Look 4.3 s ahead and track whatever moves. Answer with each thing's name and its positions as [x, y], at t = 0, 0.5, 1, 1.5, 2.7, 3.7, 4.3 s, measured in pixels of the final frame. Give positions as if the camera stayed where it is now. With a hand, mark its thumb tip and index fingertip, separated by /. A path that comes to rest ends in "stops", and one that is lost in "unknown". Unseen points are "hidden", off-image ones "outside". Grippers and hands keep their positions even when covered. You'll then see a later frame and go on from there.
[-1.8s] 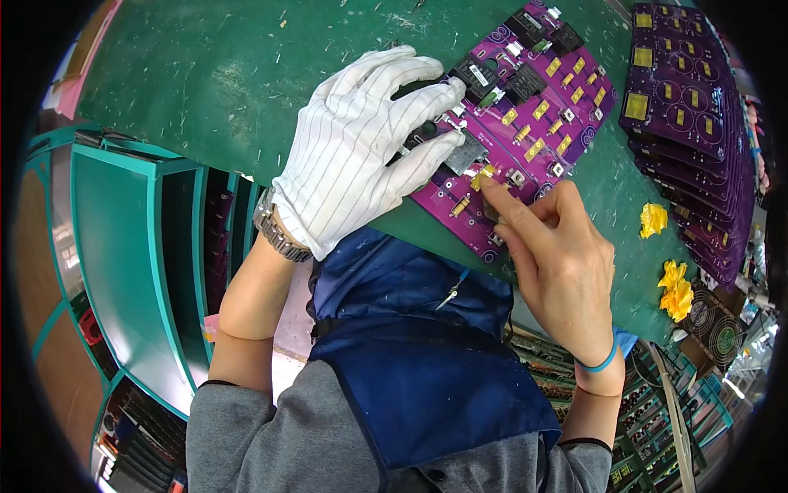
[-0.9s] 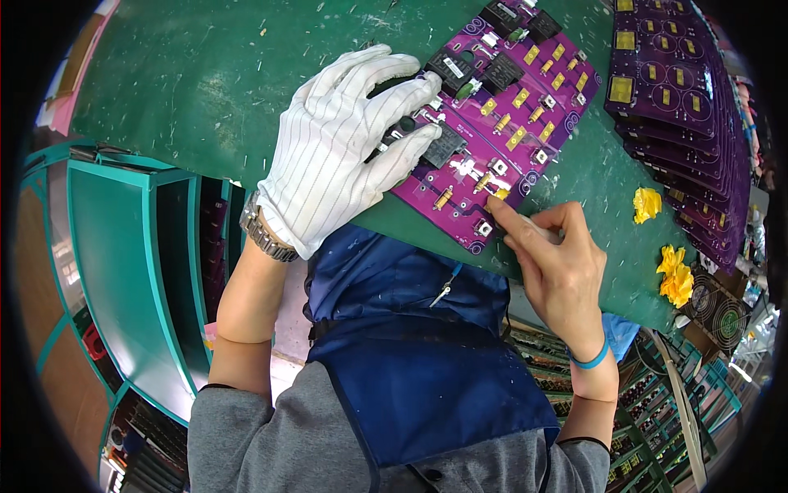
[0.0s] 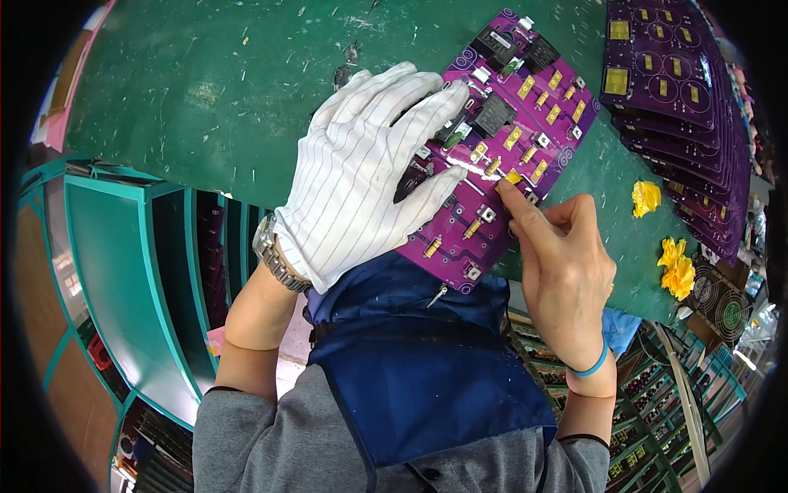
purple circuit board: [483, 154] [480, 154] [478, 154] [479, 156] [500, 166] [469, 183] [466, 187]
small blade tool: [515, 224] [490, 184] [520, 171] hidden [568, 188] [541, 193] hidden
left hand: [442, 173]/[464, 92] [440, 168]/[461, 93] [437, 168]/[460, 92] [434, 170]/[458, 94] [451, 176]/[471, 144] [453, 199]/[470, 146] [457, 197]/[469, 144]
right hand: [522, 229]/[505, 188] [504, 203]/[485, 162] [530, 186]/[514, 146] [569, 200]/[559, 160] [563, 197]/[567, 155] [546, 211]/[546, 190] [525, 181]/[511, 141]

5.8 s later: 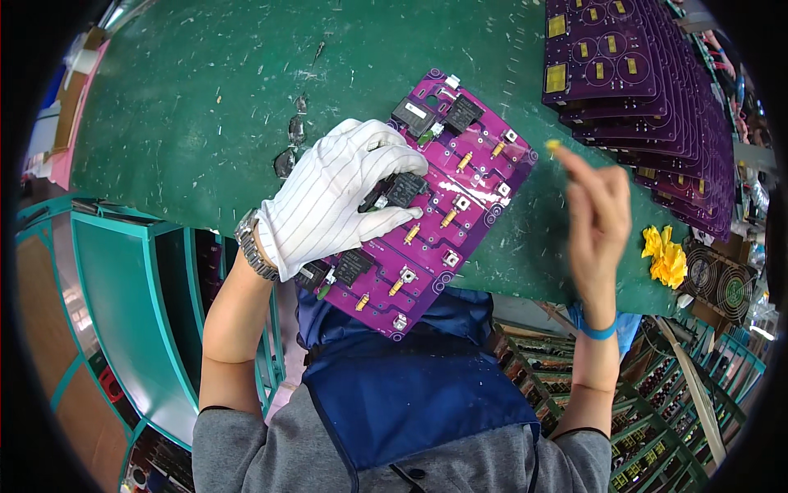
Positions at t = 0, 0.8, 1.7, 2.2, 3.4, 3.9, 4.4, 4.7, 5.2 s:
purple circuit board: [416, 203] [169, 23] [143, 46] stops
purple circuit board: [596, 47] [596, 47] outside [426, 115] [444, 127] stops
small blade tool: hidden [545, 249] [527, 234] [543, 256] [460, 213] hidden hidden hidden hidden
left hand: [410, 218]/[418, 168] [168, 15]/[162, 9] [526, 4]/outside [377, 237]/[401, 178] [388, 152]/[347, 134] [386, 153]/[348, 130] [379, 149]/[346, 133] stops
right hand: [564, 186]/[553, 152] [539, 252]/[553, 224] [513, 238]/[534, 213] [524, 250]/[540, 226] [447, 229]/[407, 202] [471, 215]/[443, 183] [442, 202]/[415, 166] [491, 157]/[469, 113] [513, 157]/[493, 118]

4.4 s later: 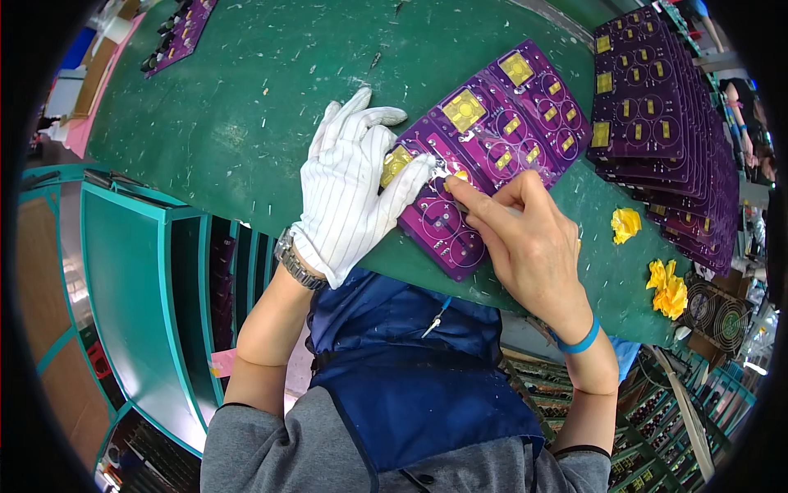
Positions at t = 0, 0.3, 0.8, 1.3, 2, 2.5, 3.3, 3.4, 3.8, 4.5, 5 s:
purple circuit board: [483, 158] [482, 157] [480, 158] [477, 159] [455, 181] [458, 174] [458, 181] [457, 181] [452, 185] stops
small blade tool: hidden hidden hidden [532, 213] [603, 247] [520, 210] [503, 188] [503, 188] hidden hidden hidden
left hand: [420, 166]/[390, 147] [418, 161]/[391, 147] [421, 163]/[391, 147] [414, 163]/[389, 142] [450, 225]/[407, 111] [463, 215]/[417, 96] [467, 215]/[423, 101] stops
right hand: [475, 224]/[456, 188] [525, 187]/[513, 144] [543, 188]/[532, 151] [534, 219]/[522, 186] [592, 246]/[606, 210] [516, 219]/[516, 190] [503, 198]/[487, 157] [503, 199]/[487, 159] [518, 181]/[507, 141] [550, 174]/[541, 136] [567, 155]/[561, 120]

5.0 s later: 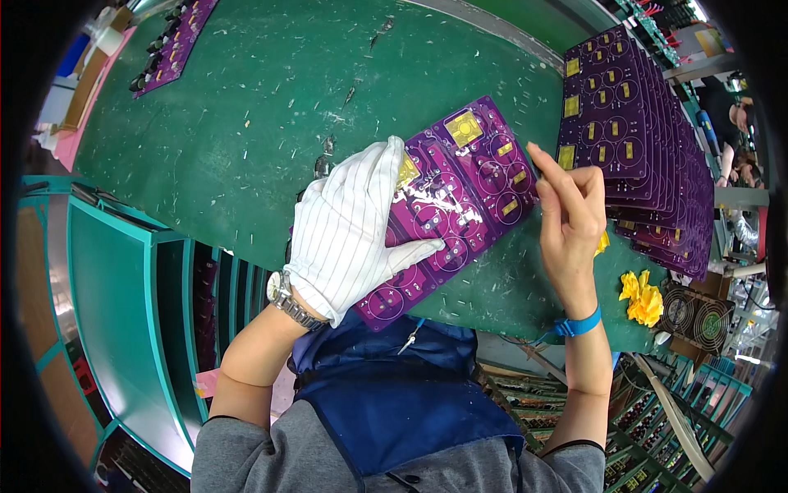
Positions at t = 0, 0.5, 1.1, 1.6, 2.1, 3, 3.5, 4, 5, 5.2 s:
purple circuit board: [419, 212] [412, 216] [391, 222] [391, 223] [396, 227] [443, 201] stops
small blade tool: hidden hidden hidden hidden hidden [462, 262] [384, 253] [425, 216] [497, 151] [516, 175]
left hand: [431, 248]/[393, 136] [428, 257]/[388, 149] [425, 276]/[402, 154] [423, 274]/[403, 154] [423, 272]/[402, 156] [387, 283]/[347, 197] [392, 280]/[349, 201] [413, 260]/[360, 172] [419, 232]/[380, 169] [414, 232]/[378, 167]
right hand: [530, 182]/[523, 149] [508, 188]/[499, 160] [506, 223]/[498, 188] [505, 240]/[493, 206] [549, 252]/[551, 220] [449, 270]/[458, 241] [392, 267]/[382, 243] [465, 190]/[447, 151] [497, 158]/[486, 129] [494, 148]/[480, 121]

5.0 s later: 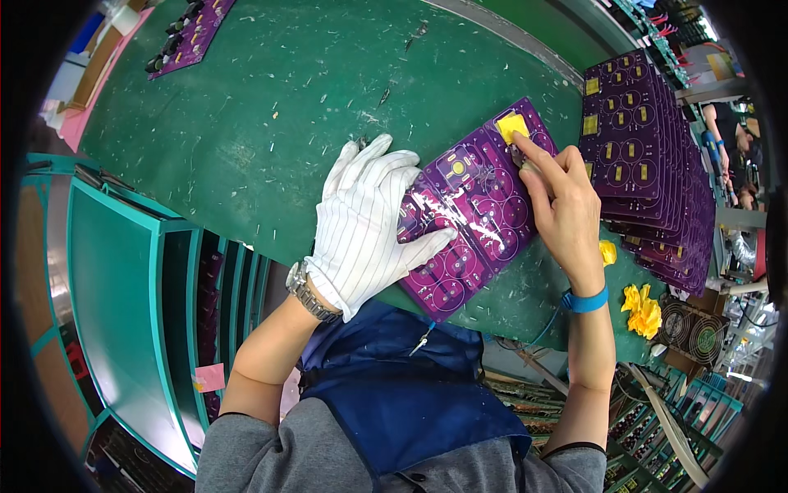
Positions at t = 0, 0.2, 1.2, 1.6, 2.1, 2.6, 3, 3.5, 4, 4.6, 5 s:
purple circuit board: [470, 207] [468, 207] [472, 204] [441, 155] [445, 150] [444, 152] [436, 177] [431, 198] [430, 197] [437, 205] [438, 207]
small blade tool: [523, 163] [539, 187] [585, 281] [549, 290] [461, 255] [470, 254] hidden hidden hidden hidden hidden
yellow tape square: hidden hidden hidden hidden [449, 223] [449, 222] [512, 212] hidden hidden hidden hidden
yellow tape square: hidden hidden hidden hidden [486, 163] [486, 163] [486, 163] [467, 218] [469, 216] [489, 221] hidden
left hand: [445, 236]/[412, 172] [440, 236]/[411, 170] [434, 325]/[472, 279] [339, 185]/[352, 153] [424, 207]/[434, 180] [425, 208]/[439, 182] [411, 227]/[414, 217] [426, 207]/[445, 174] [424, 209]/[445, 177] [426, 220]/[449, 189] [449, 244]/[457, 180]
right hand: [522, 169]/[514, 142] [520, 160]/[509, 133] [577, 280]/[598, 250] [533, 286]/[545, 264] [466, 267]/[454, 239] [475, 262]/[456, 231] [523, 258]/[518, 224] [481, 264]/[469, 230] [483, 260]/[472, 227] [511, 260]/[505, 229] [604, 286]/[614, 258]

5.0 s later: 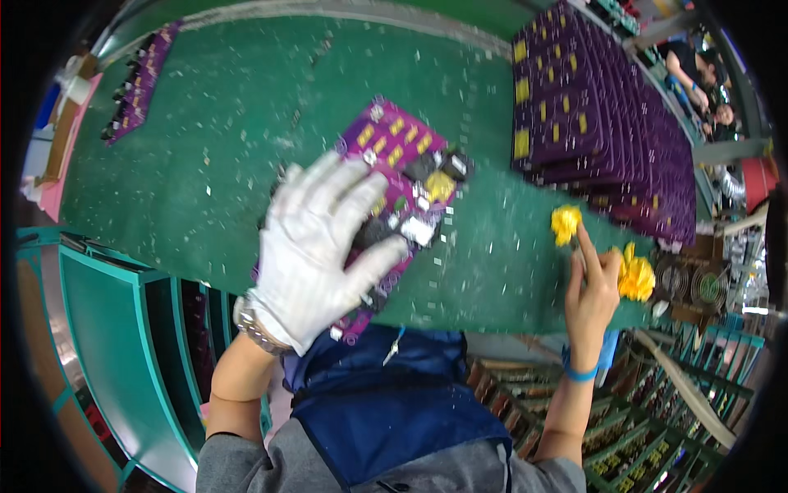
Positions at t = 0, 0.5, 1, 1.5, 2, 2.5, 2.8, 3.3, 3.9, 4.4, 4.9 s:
purple circuit board: [363, 216] [361, 222] [360, 225] [359, 222] [360, 220] [353, 197] [389, 210] [392, 214] stops
small blade tool: hidden [481, 228] [451, 224] [466, 222] [517, 247] [562, 270] [512, 273] [445, 295] [433, 278] [422, 300] [408, 292]
yellow tape square: [440, 186] [440, 186] [440, 186] [436, 187] [550, 200] hidden hidden hidden hidden hidden hidden
left hand: [385, 249]/[377, 185] [388, 247]/[390, 199] [387, 250]/[393, 200] [389, 247]/[388, 201] [389, 246]/[394, 197] [333, 234]/[346, 203] [358, 192]/[398, 177] [362, 252]/[364, 197] [351, 244]/[367, 200] stops
right hand: [577, 258]/[581, 226] [468, 231]/[468, 207] [451, 233]/[441, 207] [466, 228]/[451, 199] [561, 242]/[563, 211] [551, 268]/[564, 241] [501, 277]/[504, 251] [449, 307]/[440, 287] [430, 293]/[395, 274] [428, 300]/[398, 276] [424, 297]/[392, 274]

